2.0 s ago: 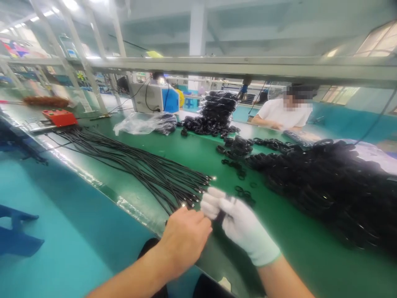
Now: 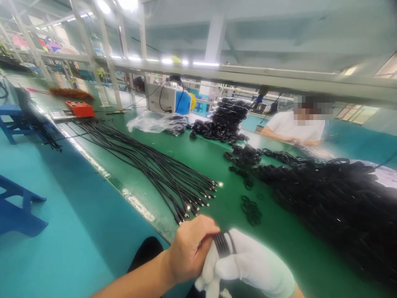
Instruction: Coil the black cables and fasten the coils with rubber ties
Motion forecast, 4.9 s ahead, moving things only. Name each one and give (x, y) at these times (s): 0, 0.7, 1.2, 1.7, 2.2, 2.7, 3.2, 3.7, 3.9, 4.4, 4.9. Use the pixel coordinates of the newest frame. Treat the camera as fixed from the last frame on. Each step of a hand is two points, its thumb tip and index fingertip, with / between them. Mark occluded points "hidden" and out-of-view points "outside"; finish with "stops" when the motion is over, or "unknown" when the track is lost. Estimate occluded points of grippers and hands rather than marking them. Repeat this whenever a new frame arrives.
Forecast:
black cable: (222, 245) (232, 267) (225, 243) (222, 231) (219, 231) (223, 225) (223, 234) (227, 226) (233, 226) (243, 226) (249, 211)
left hand: (210, 235)/(221, 234) (224, 249)/(237, 248) (215, 227)/(230, 230) (216, 214)/(219, 218) (213, 220)/(215, 218) (212, 233)/(215, 228) (212, 219)/(219, 217) (218, 215)/(223, 216) (222, 212)/(224, 212) (245, 209)/(246, 207) (238, 210)/(228, 216)

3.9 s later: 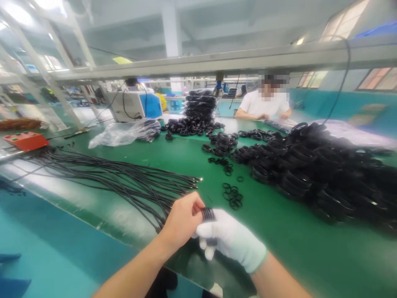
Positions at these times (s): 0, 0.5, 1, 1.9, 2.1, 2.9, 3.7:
black cable: (209, 223) (214, 222) (223, 202) (207, 217) (203, 224) (212, 219) (199, 224)
black rubber tie: hidden hidden (207, 208) (199, 223) (208, 239) hidden hidden
left hand: (199, 211)/(201, 210) (225, 198)/(225, 196) (212, 205)/(205, 213) (194, 244)/(203, 206) (204, 255)/(205, 222) (194, 206)/(199, 191) (198, 214)/(208, 201)
right hand: (198, 231)/(195, 226) (207, 235)/(192, 221) (211, 201)/(213, 194) (199, 240)/(192, 209) (197, 240)/(198, 200) (208, 237)/(196, 199) (195, 221)/(188, 211)

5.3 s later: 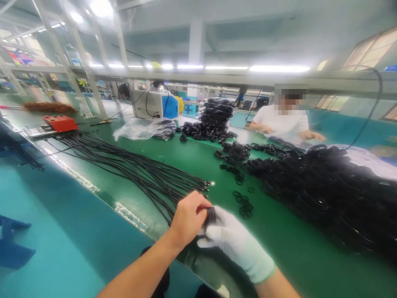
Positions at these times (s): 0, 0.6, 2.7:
left hand: (201, 209)/(210, 208) (204, 211)/(211, 198) (172, 183)/(178, 184)
right hand: (210, 231)/(202, 212) (211, 224)/(204, 208) (198, 217)/(187, 219)

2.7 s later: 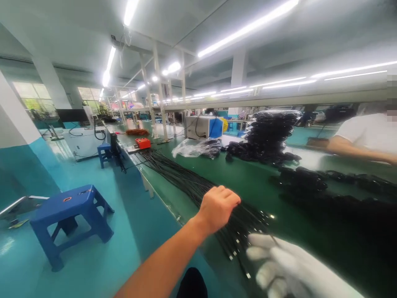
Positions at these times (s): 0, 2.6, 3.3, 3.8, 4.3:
black cable: (251, 217) (338, 268) (341, 281) (302, 283) (309, 268)
left hand: (232, 203)/(237, 205) (265, 238)/(265, 247) unknown
right hand: (266, 249)/(251, 246) (363, 240)/(335, 230) (350, 273)/(303, 244) (300, 266)/(279, 254) (333, 256)/(298, 238)

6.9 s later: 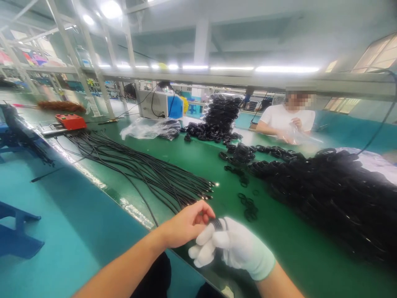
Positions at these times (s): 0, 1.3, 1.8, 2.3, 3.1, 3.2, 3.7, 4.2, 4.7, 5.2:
black cable: (218, 236) (215, 249) (219, 232) (220, 227) (218, 224) (223, 223) (221, 229) (222, 227) (231, 229) (247, 206)
left hand: (211, 227)/(213, 220) (216, 244)/(229, 244) (209, 221)/(226, 227) (210, 215)/(217, 206) (208, 216)/(212, 212) (211, 223)/(213, 217) (207, 217)/(215, 212) (210, 217)/(216, 217) (247, 213)/(247, 213) (229, 196)/(225, 203)
right hand: (216, 236)/(200, 239) (175, 238)/(161, 251) (215, 254)/(204, 215) (216, 230)/(204, 221) (211, 226)/(203, 223) (216, 218)/(208, 219) (217, 231)/(206, 228) (216, 235)/(210, 229) (230, 256)/(209, 232) (233, 204)/(231, 197)

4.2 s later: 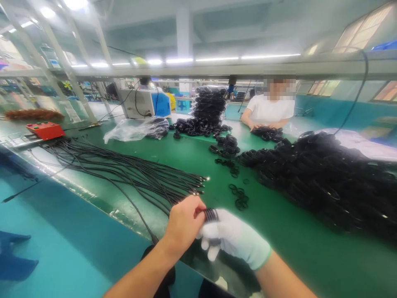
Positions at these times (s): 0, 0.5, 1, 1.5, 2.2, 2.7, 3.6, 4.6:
black cable: (212, 222) (217, 223) (234, 197) (230, 207) (227, 200) (212, 218) (221, 213) (208, 212)
black rubber tie: hidden hidden (215, 195) (211, 208) (214, 205) (217, 231) hidden hidden
left hand: (200, 213)/(206, 212) (238, 203)/(238, 204) (216, 190)/(213, 197) (207, 203)/(205, 214) (208, 227)/(215, 201) (217, 239)/(212, 214) (212, 206)/(223, 195) (200, 202)/(213, 199)
right hand: (204, 231)/(199, 226) (215, 251)/(196, 230) (219, 198)/(219, 191) (226, 219)/(214, 205) (215, 210)/(214, 193) (203, 228)/(210, 193) (218, 231)/(205, 214) (209, 225)/(199, 202)

